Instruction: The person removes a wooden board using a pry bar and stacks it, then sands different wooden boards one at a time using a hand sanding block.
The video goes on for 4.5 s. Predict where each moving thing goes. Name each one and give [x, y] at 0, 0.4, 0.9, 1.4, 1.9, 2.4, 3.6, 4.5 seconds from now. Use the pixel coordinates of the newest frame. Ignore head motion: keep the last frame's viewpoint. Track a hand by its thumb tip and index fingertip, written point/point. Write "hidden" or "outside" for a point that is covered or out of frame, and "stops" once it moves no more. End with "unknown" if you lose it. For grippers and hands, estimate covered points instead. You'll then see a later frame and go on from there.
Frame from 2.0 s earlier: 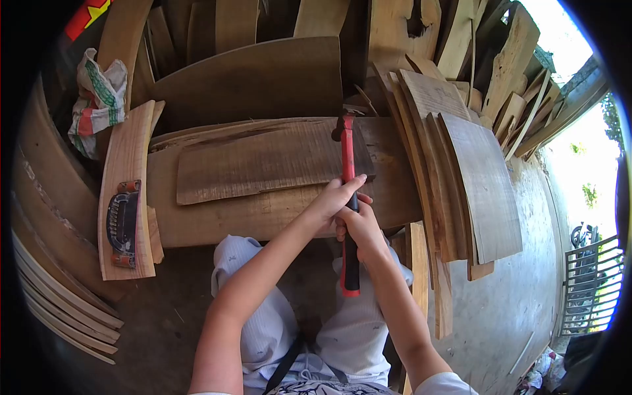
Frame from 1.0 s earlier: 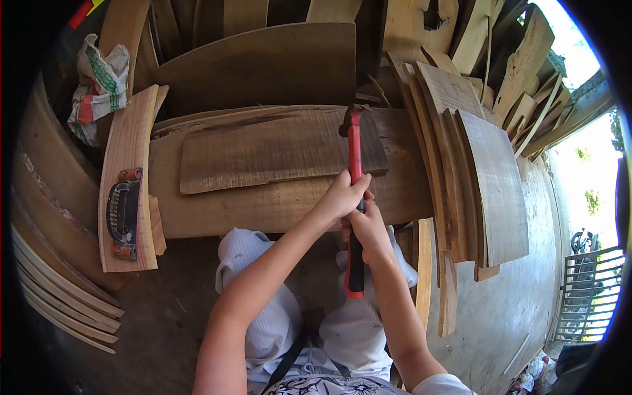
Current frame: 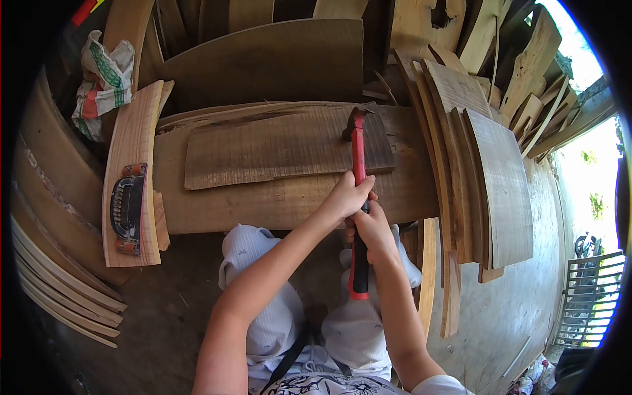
red and black claw hammer: [359, 194] [360, 194] [361, 193] [359, 194] [359, 196] [337, 184] [260, 171] [264, 174]
left hand: [373, 175]/[365, 182] [375, 177]/[366, 183] [375, 176]/[367, 181] [375, 176]/[367, 182] [373, 178]/[365, 184] [340, 142]/[340, 152] [240, 137]/[238, 151] [245, 145]/[242, 156]

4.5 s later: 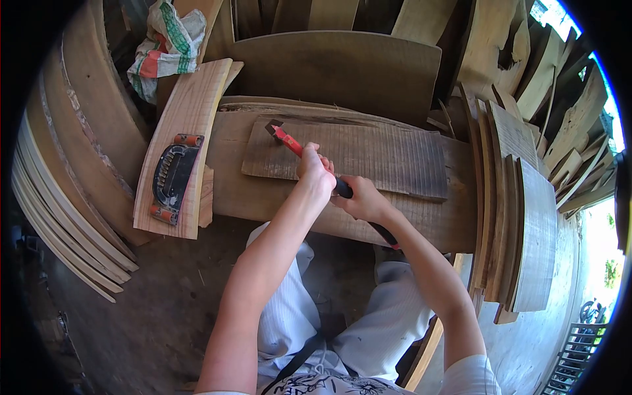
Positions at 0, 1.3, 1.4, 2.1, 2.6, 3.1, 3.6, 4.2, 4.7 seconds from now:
red and black claw hammer: [331, 178] [334, 179] [333, 179] [333, 177] [333, 177] [334, 180] [334, 180] [406, 159] [457, 176]
left hand: [316, 145]/[312, 155] [320, 145]/[315, 156] [319, 145]/[315, 156] [320, 144]/[316, 155] [320, 144]/[315, 155] [321, 146]/[317, 157] [320, 148]/[316, 158] [316, 113]/[315, 113] [279, 125]/[265, 119]
right hand: [336, 201]/[341, 195] [337, 202]/[343, 197] [336, 202]/[342, 198] [337, 199]/[343, 194] [336, 201]/[342, 197] [338, 203]/[343, 201] [338, 204]/[342, 200] [397, 169]/[406, 167] [445, 181]/[453, 182]

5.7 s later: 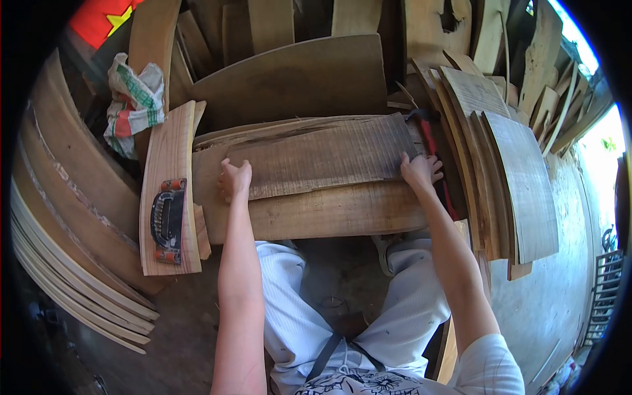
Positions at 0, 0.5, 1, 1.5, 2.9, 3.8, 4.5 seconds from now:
dark weathered wooden board: [322, 158] [320, 165] [430, 145] [532, 178] stops
black and orange hand sanding block: [168, 220] [168, 220] [168, 220] [168, 220] [166, 223] [333, 159] [389, 142]
left hand: [244, 162]/[227, 160] [217, 168]/[209, 170] [305, 121]/[287, 103] [530, 223]/[528, 174] [172, 222]/[144, 210] [322, 174]/[312, 148] [177, 256]/[180, 254]
right hand: [406, 155]/[420, 162] [407, 158]/[402, 164] [530, 204]/[521, 196] [549, 262]/[547, 252] [494, 254]/[482, 254] [334, 164]/[333, 162] [405, 143]/[405, 137]

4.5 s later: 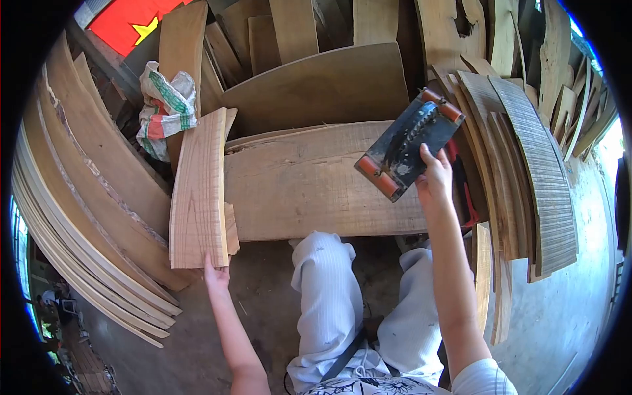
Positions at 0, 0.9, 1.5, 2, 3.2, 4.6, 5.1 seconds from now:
black and orange hand sanding block: [410, 144] [405, 154] [420, 147] [450, 150] [397, 166] [258, 181] [425, 162]
light pinkish grained wooden board: [199, 188] [195, 212] [251, 200] [329, 177] [337, 176] [352, 175] [354, 174]
left hand: [206, 251]/[209, 250] [201, 300]/[199, 291] [189, 303]/[193, 285] [216, 205]/[222, 205] [329, 163]/[314, 149] [252, 156]/[251, 166] [432, 147]/[426, 154]
right hand: [424, 145]/[424, 139] [419, 152]/[419, 146] [441, 143]/[437, 140] [469, 148]/[461, 144] [409, 157]/[411, 156] [440, 158]/[442, 155] [451, 153]/[449, 157]

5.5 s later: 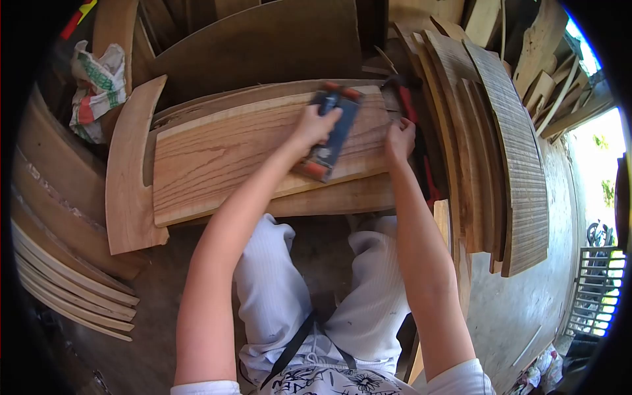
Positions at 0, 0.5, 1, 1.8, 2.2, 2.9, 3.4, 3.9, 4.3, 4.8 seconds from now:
black and orange hand sanding block: [327, 131] [163, 178] [163, 178] [163, 177] [163, 177] [367, 128] [207, 145] [205, 154] [373, 136] [169, 174]
light pinkish grained wooden board: [269, 151] [255, 153] [252, 153] [252, 153] [251, 153] [256, 151] [257, 151] [268, 147] [265, 149] [259, 149]
left hand: [339, 111]/[331, 118] [156, 159]/[156, 167] [154, 159]/[157, 165] [155, 159]/[156, 167] [155, 158]/[155, 168] [381, 110]/[373, 114] [207, 120]/[205, 129] [202, 130]/[201, 136] [388, 127]/[374, 125] [166, 154]/[165, 162]

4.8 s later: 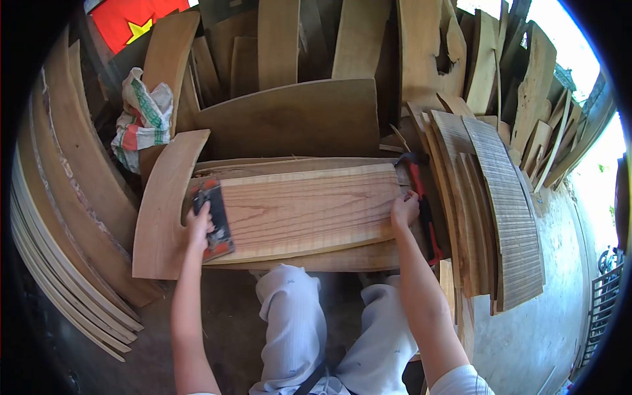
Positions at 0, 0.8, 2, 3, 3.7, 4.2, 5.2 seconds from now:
black and orange hand sanding block: [211, 220] [381, 209] [273, 206] [207, 217] [387, 205] [204, 223] [381, 208]
left hand: [212, 202]/[209, 209] [389, 199]/[378, 196] [282, 191]/[279, 195] [205, 201]/[204, 206] [401, 197]/[390, 195] [203, 205]/[202, 212] [391, 198]/[379, 194]

